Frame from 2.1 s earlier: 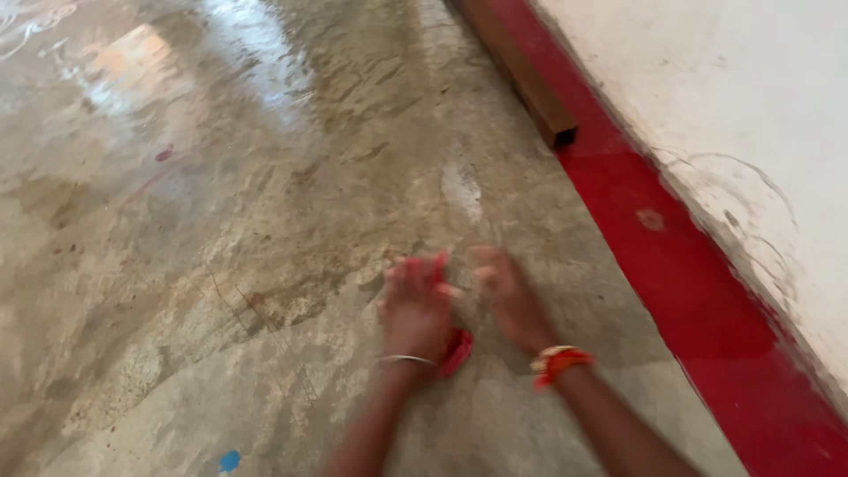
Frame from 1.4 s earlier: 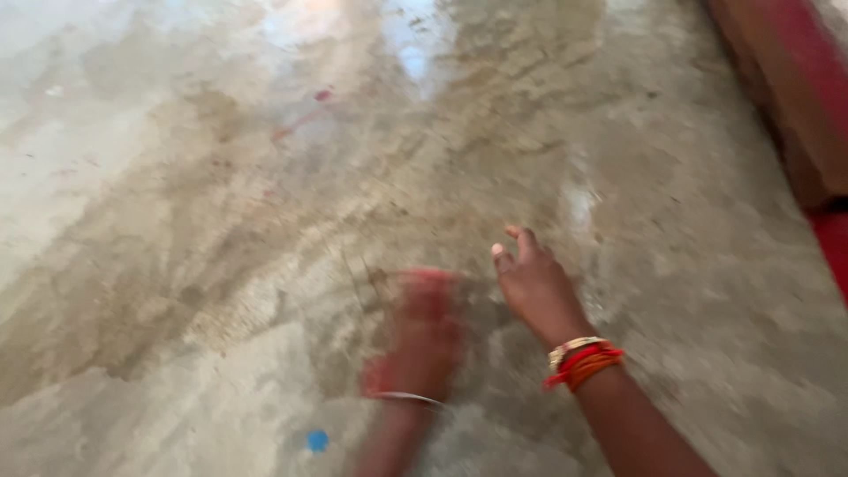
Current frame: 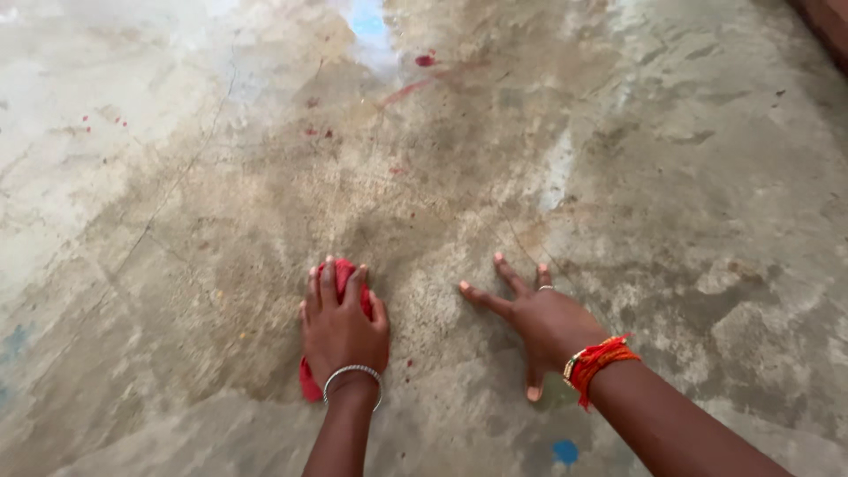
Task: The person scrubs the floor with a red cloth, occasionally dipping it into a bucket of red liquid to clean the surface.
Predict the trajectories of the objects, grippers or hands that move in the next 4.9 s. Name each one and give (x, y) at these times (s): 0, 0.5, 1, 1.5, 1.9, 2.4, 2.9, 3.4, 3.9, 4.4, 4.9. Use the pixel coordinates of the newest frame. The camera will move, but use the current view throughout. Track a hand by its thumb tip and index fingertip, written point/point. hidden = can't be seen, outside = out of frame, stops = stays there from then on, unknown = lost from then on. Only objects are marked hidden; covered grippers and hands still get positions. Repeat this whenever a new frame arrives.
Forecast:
red cloth: (334, 318) (322, 328) (492, 420) (674, 425) (459, 424) outside outside outside outside outside outside
left hand: (371, 293)/(358, 266) (366, 302)/(352, 277) (525, 415)/(524, 372) (729, 433)/(718, 374) (490, 415)/(483, 398) outside/(682, 408) (618, 462)/(586, 415) outside/(598, 412) outside outside outside
right hand: (547, 397)/(461, 286) (520, 400)/(475, 304) outside/(738, 449) outside/(843, 446) outside/(809, 447) outside outside/(677, 421) outside outside outside outside

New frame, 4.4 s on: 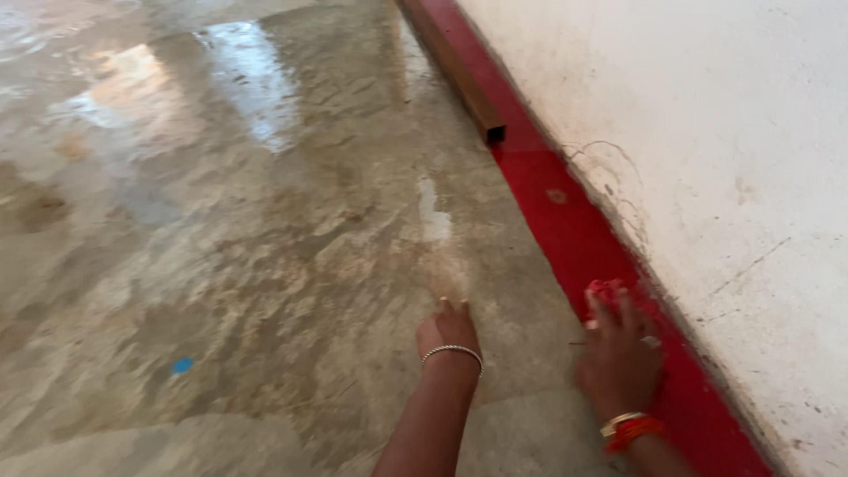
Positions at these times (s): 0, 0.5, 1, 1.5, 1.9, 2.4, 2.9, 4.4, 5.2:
red cloth: (610, 311) (607, 271) (686, 385) (513, 358) (653, 365) (352, 417) (401, 410) (202, 360) outside
left hand: (459, 339)/(462, 297) (461, 326)/(453, 327) (454, 336)/(448, 324) (449, 340)/(454, 308) (439, 353)/(449, 314) (333, 319)/(336, 296) (422, 406)/(410, 357) (202, 379)/(206, 340) outside
right hand: (592, 321)/(598, 290) (601, 278)/(591, 254) (670, 380)/(682, 349) (503, 352)/(506, 330) (644, 368)/(648, 334) (361, 380)/(339, 362) (415, 343)/(412, 326) outside/(255, 360) outside

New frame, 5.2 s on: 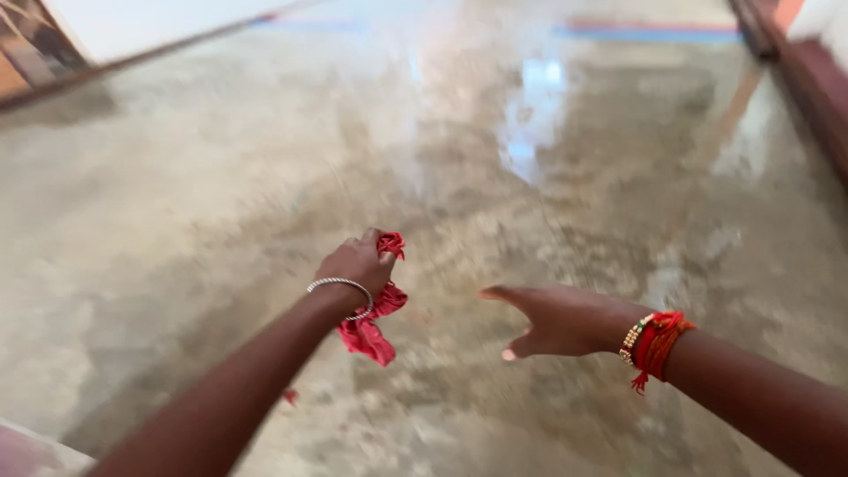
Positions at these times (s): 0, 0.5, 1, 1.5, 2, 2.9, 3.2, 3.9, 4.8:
red cloth: (375, 298) outside outside outside outside outside outside (243, 251) (462, 281)
left hand: (389, 251)/(378, 237) outside (4, 474)/(27, 449) outside/(17, 459) outside outside outside (231, 248)/(223, 240) (478, 291)/(473, 265)
right hand: (511, 355)/(489, 288) (4, 330)/outside outside outside outside outside outside (256, 229)/(270, 236) (484, 261)/(499, 252)

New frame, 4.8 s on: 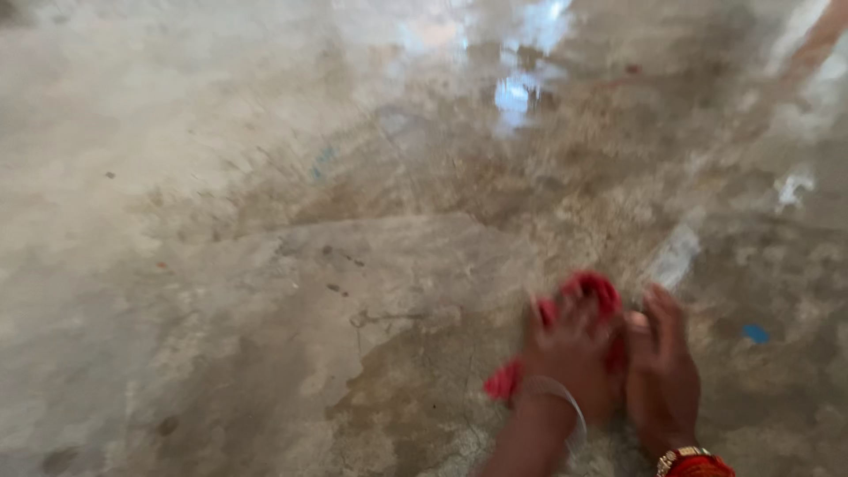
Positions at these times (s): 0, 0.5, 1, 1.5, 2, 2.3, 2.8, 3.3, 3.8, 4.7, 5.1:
red cloth: (570, 329) (591, 290) (253, 252) (519, 336) (296, 357) outside (531, 336) outside (628, 348) outside outside
left hand: (605, 352)/(588, 300) (622, 292)/(613, 248) (272, 251)/(247, 225) (551, 361)/(544, 318) (337, 362)/(300, 324) outside (584, 350)/(543, 296) outside (691, 371)/(636, 300) outside outside
right hand: (641, 314)/(652, 287) (627, 296)/(654, 269) (594, 319)/(624, 272) (618, 410)/(620, 353) outside/(677, 454) outside outside outside outside outside outside

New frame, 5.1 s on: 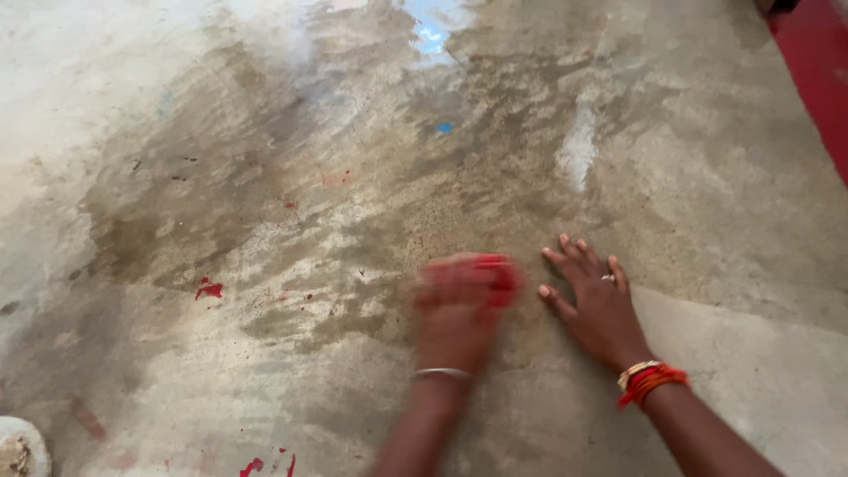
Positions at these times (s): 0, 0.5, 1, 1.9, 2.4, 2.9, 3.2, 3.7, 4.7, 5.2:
red cloth: (470, 282) (484, 323) (513, 311) (696, 270) (830, 253) (746, 259) (713, 265) outside outside (847, 309)
left hand: (490, 306)/(479, 268) (515, 345)/(483, 294) (470, 284)/(463, 277) (601, 261)/(601, 255) (624, 280)/(597, 218) (610, 271)/(610, 217) (626, 290)/(627, 226) (661, 334)/(672, 250) (662, 309)/(685, 245) (654, 308)/(682, 248)
right hand: (546, 288)/(549, 251) (567, 296)/(572, 256) (501, 314)/(511, 281) (645, 285)/(670, 242) (813, 256)/(827, 227) (704, 283)/(721, 245) (682, 290)/(688, 247) outside outside/(836, 282) (820, 305)/(801, 294)

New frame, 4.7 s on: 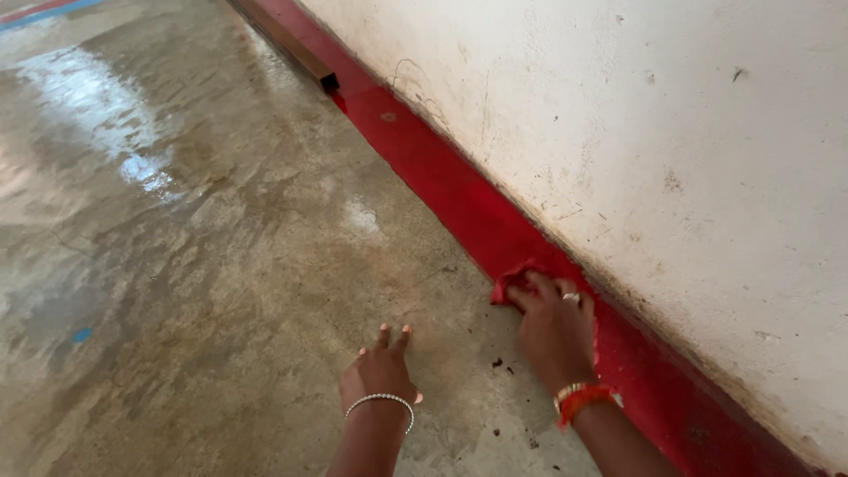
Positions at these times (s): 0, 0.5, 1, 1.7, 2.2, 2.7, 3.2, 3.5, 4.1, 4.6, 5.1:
red cloth: (537, 298) (531, 309) (529, 278) (546, 392) (574, 383) outside outside outside outside outside (204, 443)
left hand: (411, 402)/(404, 325) (405, 405)/(403, 328) (387, 403)/(411, 337) (402, 376)/(422, 328) (368, 403)/(388, 353) outside outside outside outside outside outside
right hand: (524, 313)/(510, 296) (513, 319)/(503, 312) (521, 289)/(512, 264) (511, 398)/(524, 358) (547, 387)/(545, 349) (255, 464)/(240, 445) outside outside outside outside (179, 437)/(187, 382)

